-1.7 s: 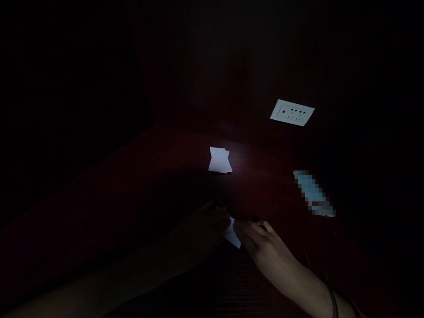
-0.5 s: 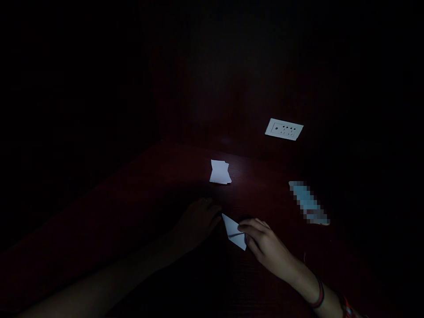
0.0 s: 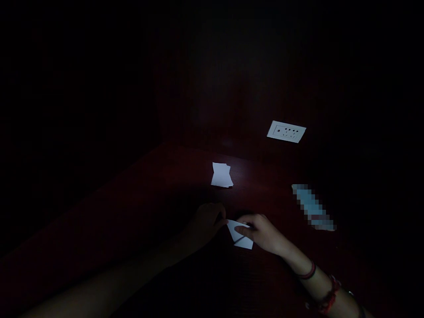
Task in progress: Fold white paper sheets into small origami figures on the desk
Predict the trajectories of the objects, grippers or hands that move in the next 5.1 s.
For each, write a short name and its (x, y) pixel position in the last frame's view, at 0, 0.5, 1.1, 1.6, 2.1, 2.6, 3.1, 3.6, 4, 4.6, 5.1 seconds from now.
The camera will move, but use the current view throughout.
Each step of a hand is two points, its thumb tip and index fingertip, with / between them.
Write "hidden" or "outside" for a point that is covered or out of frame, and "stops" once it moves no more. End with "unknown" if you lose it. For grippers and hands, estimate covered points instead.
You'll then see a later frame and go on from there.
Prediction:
creased white origami paper: (240, 235) (241, 237) (241, 236) (241, 241) (241, 241) (243, 240) (243, 246) (237, 235) (231, 227) (241, 227) (242, 230)
left hand: (227, 221)/(226, 220) (231, 217)/(232, 214) (231, 219)/(231, 210) (230, 216)/(231, 208) (229, 217)/(230, 210) (231, 218)/(227, 205) (233, 220)/(230, 209) (226, 211)/(220, 204) (220, 207)/(215, 200) (233, 238)/(239, 233) (231, 237)/(239, 231)
right hand: (238, 228)/(235, 231) (235, 230)/(235, 232) (236, 225)/(235, 230) (235, 228)/(237, 232) (238, 224)/(236, 232) (238, 224)/(237, 227) (239, 226)/(238, 229) (245, 227)/(246, 232) (246, 226)/(246, 230) (245, 224)/(246, 221) (250, 220)/(244, 221)

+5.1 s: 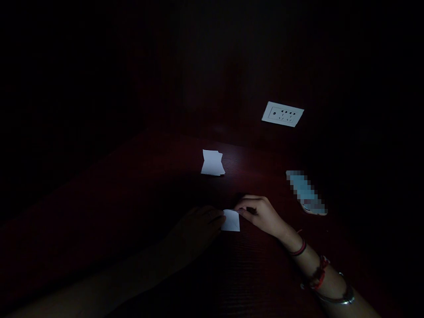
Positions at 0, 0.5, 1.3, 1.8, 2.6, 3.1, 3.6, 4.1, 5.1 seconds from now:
creased white origami paper: (231, 221) (230, 222) (230, 223) (230, 224) (229, 223) (228, 223) (228, 221) (220, 217) (230, 210)
left hand: (218, 229)/(227, 222) (217, 231)/(229, 221) (214, 232)/(228, 221) (216, 233)/(229, 223) (215, 235)/(228, 222) (221, 219)/(225, 212) (223, 214)/(225, 218) (218, 209)/(219, 215) (217, 218)/(226, 216)
right hand: (240, 210)/(233, 212) (241, 221)/(231, 223) (242, 224)/(231, 225) (242, 220)/(228, 218) (250, 222)/(237, 218) (234, 226)/(233, 215) (236, 214)/(231, 217) (255, 208)/(256, 214) (240, 216)/(235, 202)

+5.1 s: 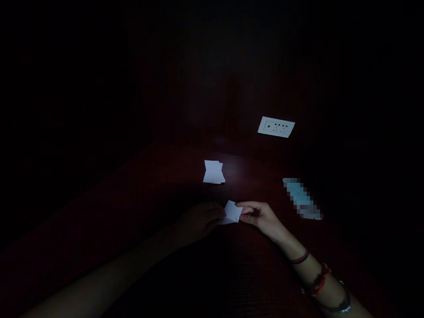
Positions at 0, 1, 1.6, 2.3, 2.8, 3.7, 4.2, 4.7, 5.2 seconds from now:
creased white origami paper: (231, 213) (233, 216) (230, 221) (228, 220) (228, 220) (230, 211) (230, 224) (230, 229) (240, 212)
left hand: (220, 221)/(228, 219) (221, 213)/(226, 210) (227, 216)/(230, 221) (224, 211)/(227, 216) (226, 216)/(227, 221) (223, 209)/(224, 214) (227, 215)/(229, 219) (229, 218)/(230, 223) (224, 212)/(227, 212)
right hand: (239, 218)/(236, 206) (235, 222)/(241, 216) (236, 219)/(231, 219) (238, 217)/(233, 215) (236, 217)/(232, 219) (239, 209)/(240, 204) (236, 216)/(234, 220) (237, 220)/(234, 223) (248, 202)/(249, 207)

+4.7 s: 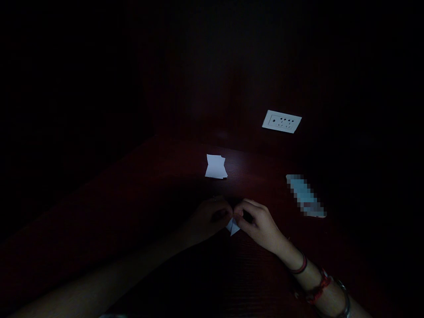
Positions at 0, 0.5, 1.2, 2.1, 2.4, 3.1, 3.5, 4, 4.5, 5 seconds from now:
creased white origami paper: (233, 226) (242, 210) (231, 214) (231, 218) (235, 218) (229, 207) (226, 211) (229, 212) (230, 213) (232, 218)
left hand: (231, 215)/(233, 220) (227, 209)/(230, 209) (227, 209)/(226, 212) (229, 212)/(232, 217) (225, 209)/(227, 213) (220, 208)/(228, 204) (219, 201)/(223, 200) (222, 200)/(223, 200) (222, 203)/(216, 203) (228, 211)/(220, 203)
right hand: (239, 218)/(237, 220) (252, 200)/(252, 204) (238, 216)/(235, 211) (239, 213)/(237, 219) (243, 209)/(243, 214) (238, 219)/(232, 207) (241, 220)/(232, 221) (236, 216)/(229, 203) (238, 216)/(230, 202) (240, 213)/(230, 202)

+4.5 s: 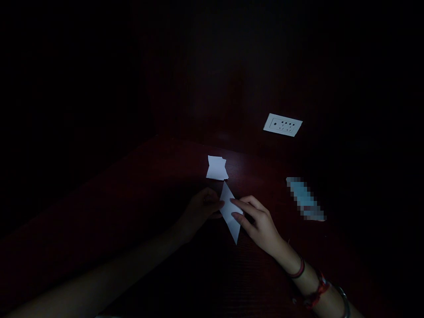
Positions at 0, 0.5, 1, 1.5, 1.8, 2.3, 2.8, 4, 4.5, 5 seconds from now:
creased white origami paper: (231, 212) (233, 217) (237, 210) (239, 211) (236, 218) (236, 221) (233, 220) (233, 210) stops
left hand: (223, 202)/(218, 202) (229, 210)/(221, 202) (230, 215)/(234, 206) (226, 220)/(229, 224) (221, 233)/(238, 236) (226, 239)/(241, 226) (225, 243)/(228, 208) (225, 213)/(231, 191) stops
right hand: (239, 215)/(231, 201) (241, 213)/(231, 201) (244, 203)/(241, 205) (248, 203)/(246, 205) (246, 208)/(244, 206) (244, 214)/(241, 199) (241, 230)/(235, 203) (241, 211)/(238, 194) (241, 212)/(236, 191) (237, 199)/(236, 184)

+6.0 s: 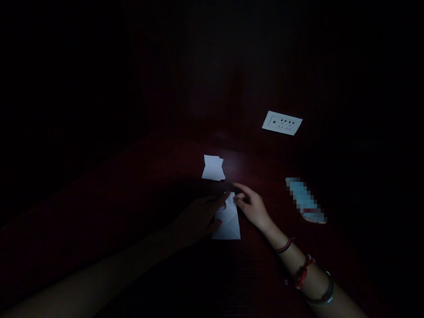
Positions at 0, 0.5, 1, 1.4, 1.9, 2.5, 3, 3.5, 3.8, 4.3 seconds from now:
creased white origami paper: (227, 217) (227, 218) (226, 219) (223, 221) (227, 215) (230, 219) (224, 226) (224, 226) (231, 218) (234, 208)
left hand: (221, 221)/(231, 193) (221, 220)/(230, 193) (220, 220)/(229, 194) (220, 218)/(222, 185) (217, 218)/(222, 186) (216, 205)/(216, 180) (219, 208)/(217, 179) (218, 214)/(221, 182) (217, 214)/(222, 185) (215, 219)/(227, 204)
right hand: (238, 199)/(233, 184) (236, 202)/(230, 187) (239, 199)/(232, 195) (232, 208)/(227, 201) (239, 204)/(236, 207) (238, 205)/(231, 202) (240, 210)/(225, 210) (239, 219)/(233, 218) (240, 226)/(236, 213) (244, 218)/(235, 206)

